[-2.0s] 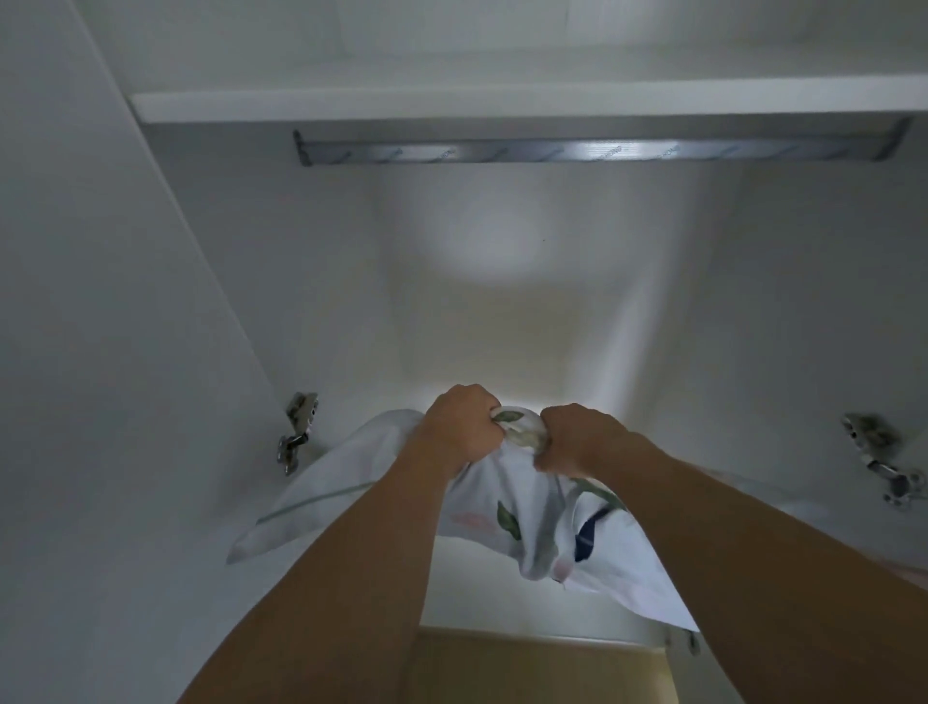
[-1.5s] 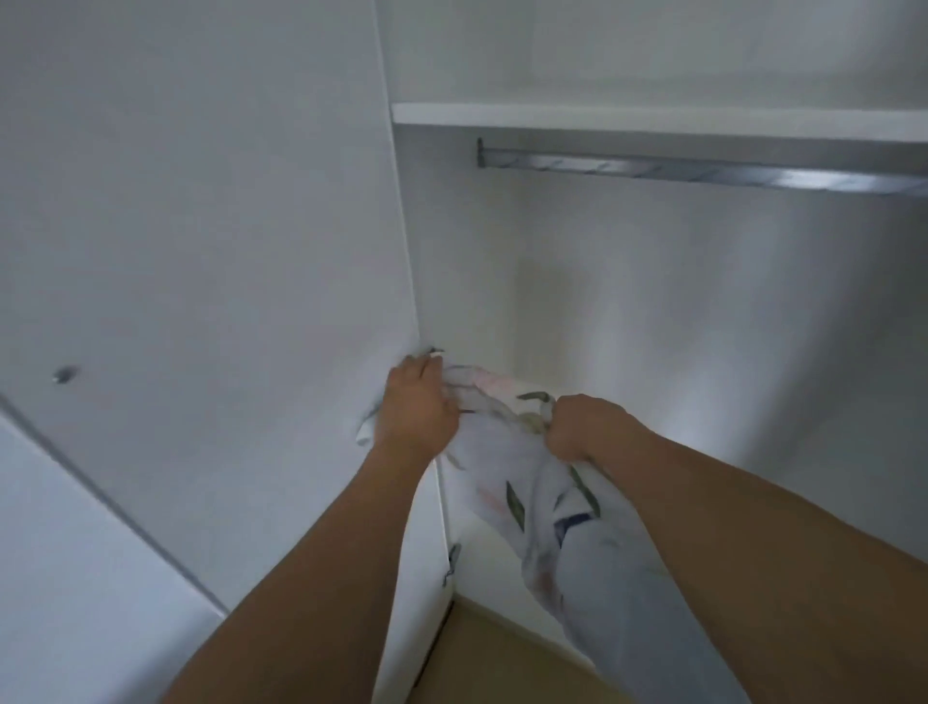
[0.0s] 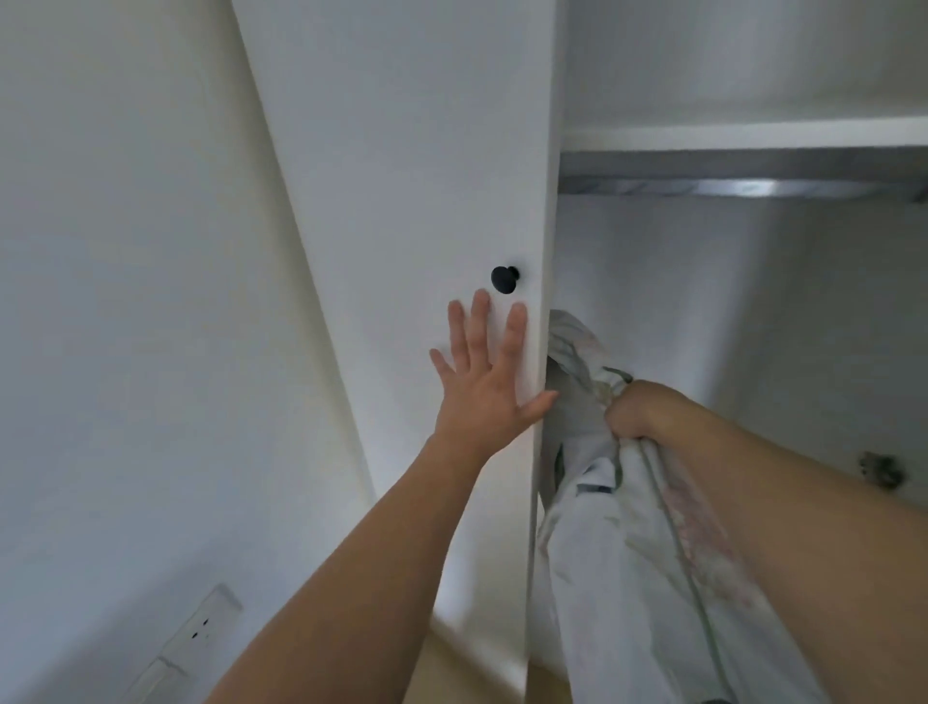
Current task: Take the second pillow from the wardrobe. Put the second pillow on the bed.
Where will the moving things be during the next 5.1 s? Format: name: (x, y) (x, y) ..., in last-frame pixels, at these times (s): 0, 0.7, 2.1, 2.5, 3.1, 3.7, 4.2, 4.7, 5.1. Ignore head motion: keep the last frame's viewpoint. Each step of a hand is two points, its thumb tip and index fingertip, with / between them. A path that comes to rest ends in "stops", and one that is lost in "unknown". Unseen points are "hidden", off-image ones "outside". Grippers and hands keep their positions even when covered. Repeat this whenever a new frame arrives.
floral pillow: (638, 537) (644, 514) hidden outside outside outside outside outside hidden
white wardrobe door with black knob: (428, 290) (430, 232) hidden hidden (415, 200) (415, 200) (415, 200) (415, 200) hidden
white wardrobe door with black knob: hidden outside outside outside (801, 220) (778, 247) (768, 252) (742, 271) (742, 271)
left hand: (557, 391)/(509, 304) (582, 338)/(539, 273) unknown
right hand: (615, 428)/(619, 427) (674, 430)/(675, 438) unknown

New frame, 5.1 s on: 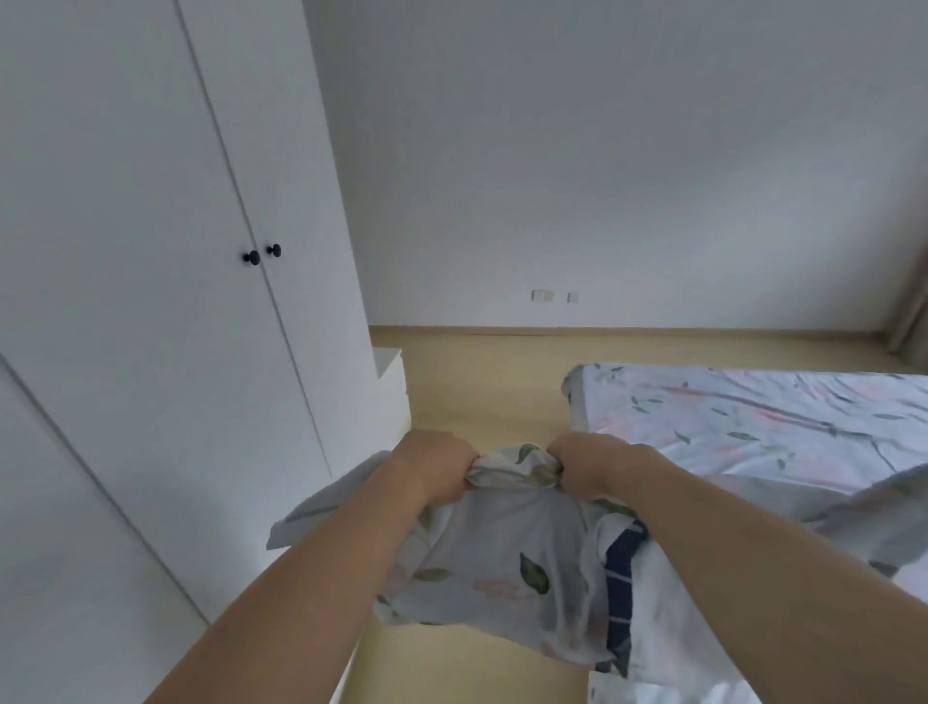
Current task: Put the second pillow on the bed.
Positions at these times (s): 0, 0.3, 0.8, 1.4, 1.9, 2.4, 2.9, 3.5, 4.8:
floral pillow: (580, 559) (612, 449) (556, 352) (545, 295) (549, 253) (544, 232) (577, 220) (614, 206) (776, 200)
left hand: (475, 474)/(464, 473) (519, 379)/(508, 385) (497, 297)/(487, 304) (506, 251)/(505, 255) (521, 218)/(519, 221) (528, 203)/(527, 207) (566, 193)/(564, 195) (617, 182)/(615, 185) (797, 176)/(797, 179)
right hand: (562, 475)/(564, 481) (612, 382)/(611, 384) (566, 305)/(562, 306) (557, 262)/(556, 263) (560, 230)/(560, 231) (559, 214)/(559, 214) (592, 205)/(592, 206) (631, 193)/(630, 193) (798, 189)/(800, 192)

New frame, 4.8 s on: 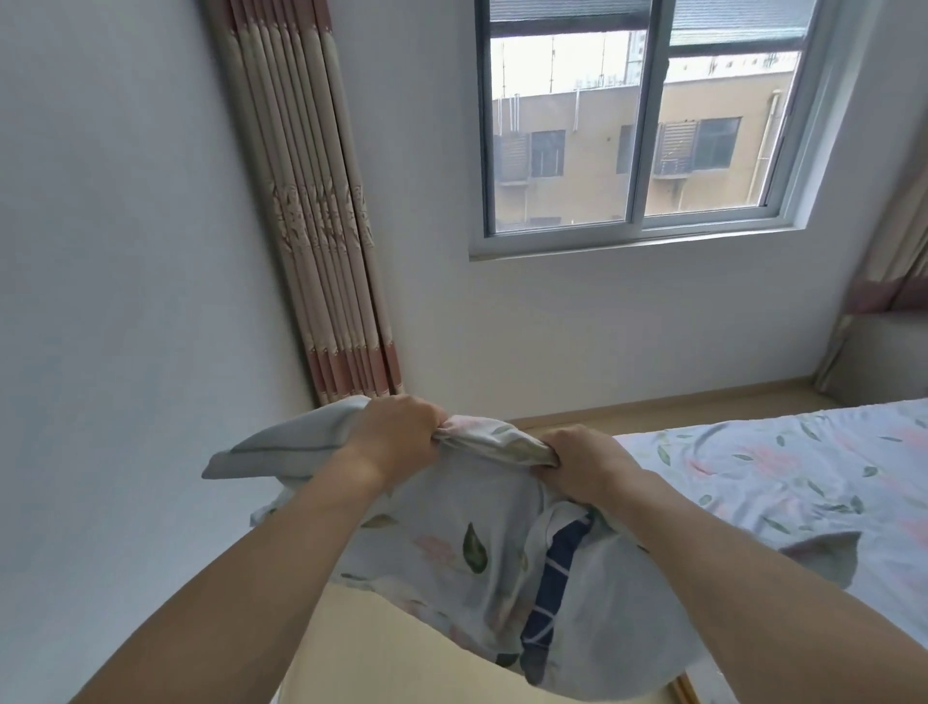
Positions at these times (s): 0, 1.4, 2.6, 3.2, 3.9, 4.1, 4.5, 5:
floral pillow: (522, 544) (555, 287) (682, 250) (780, 250) (883, 251) (922, 259) outside outside
left hand: (436, 429)/(431, 434) (528, 256)/(528, 258) (679, 227)/(679, 227) (782, 226)/(783, 229) (896, 227)/(894, 231) outside outside outside
right hand: (535, 466)/(547, 468) (571, 265)/(571, 266) (709, 235)/(709, 238) (812, 235)/(810, 237) (921, 242)/(923, 244) outside outside outside

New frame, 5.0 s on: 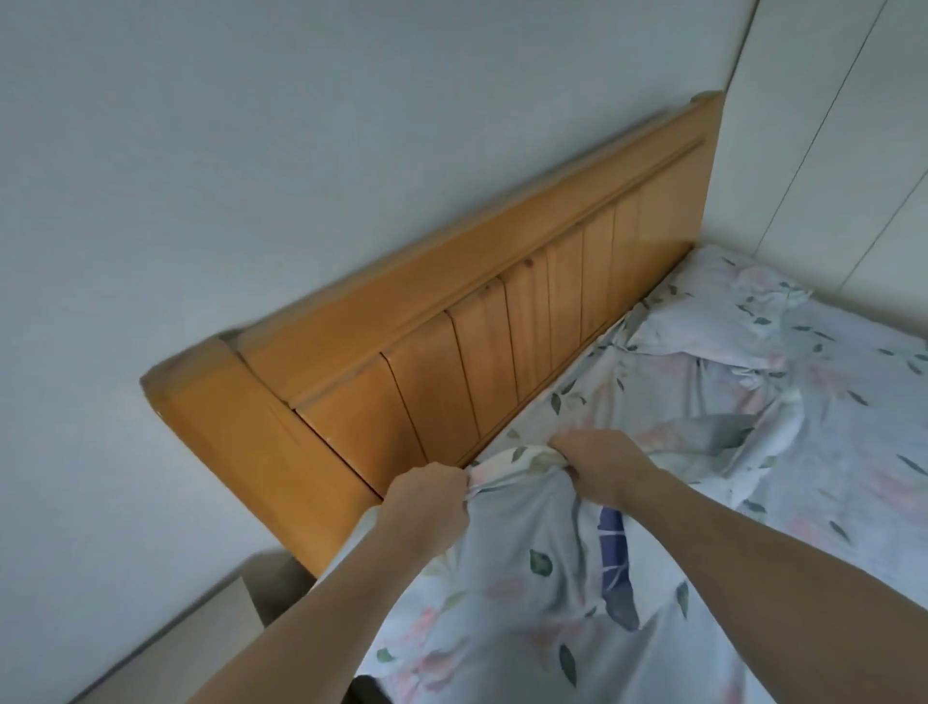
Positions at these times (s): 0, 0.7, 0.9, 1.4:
floral pillow: (558, 530) (543, 495) (541, 510) (558, 530)
left hand: (450, 492)/(455, 502) (565, 621)/(547, 586) (560, 634)/(551, 588) (573, 644)/(583, 633)
right hand: (560, 460)/(557, 453) (612, 568)/(591, 539) (613, 587)/(595, 552) (636, 608)/(625, 573)

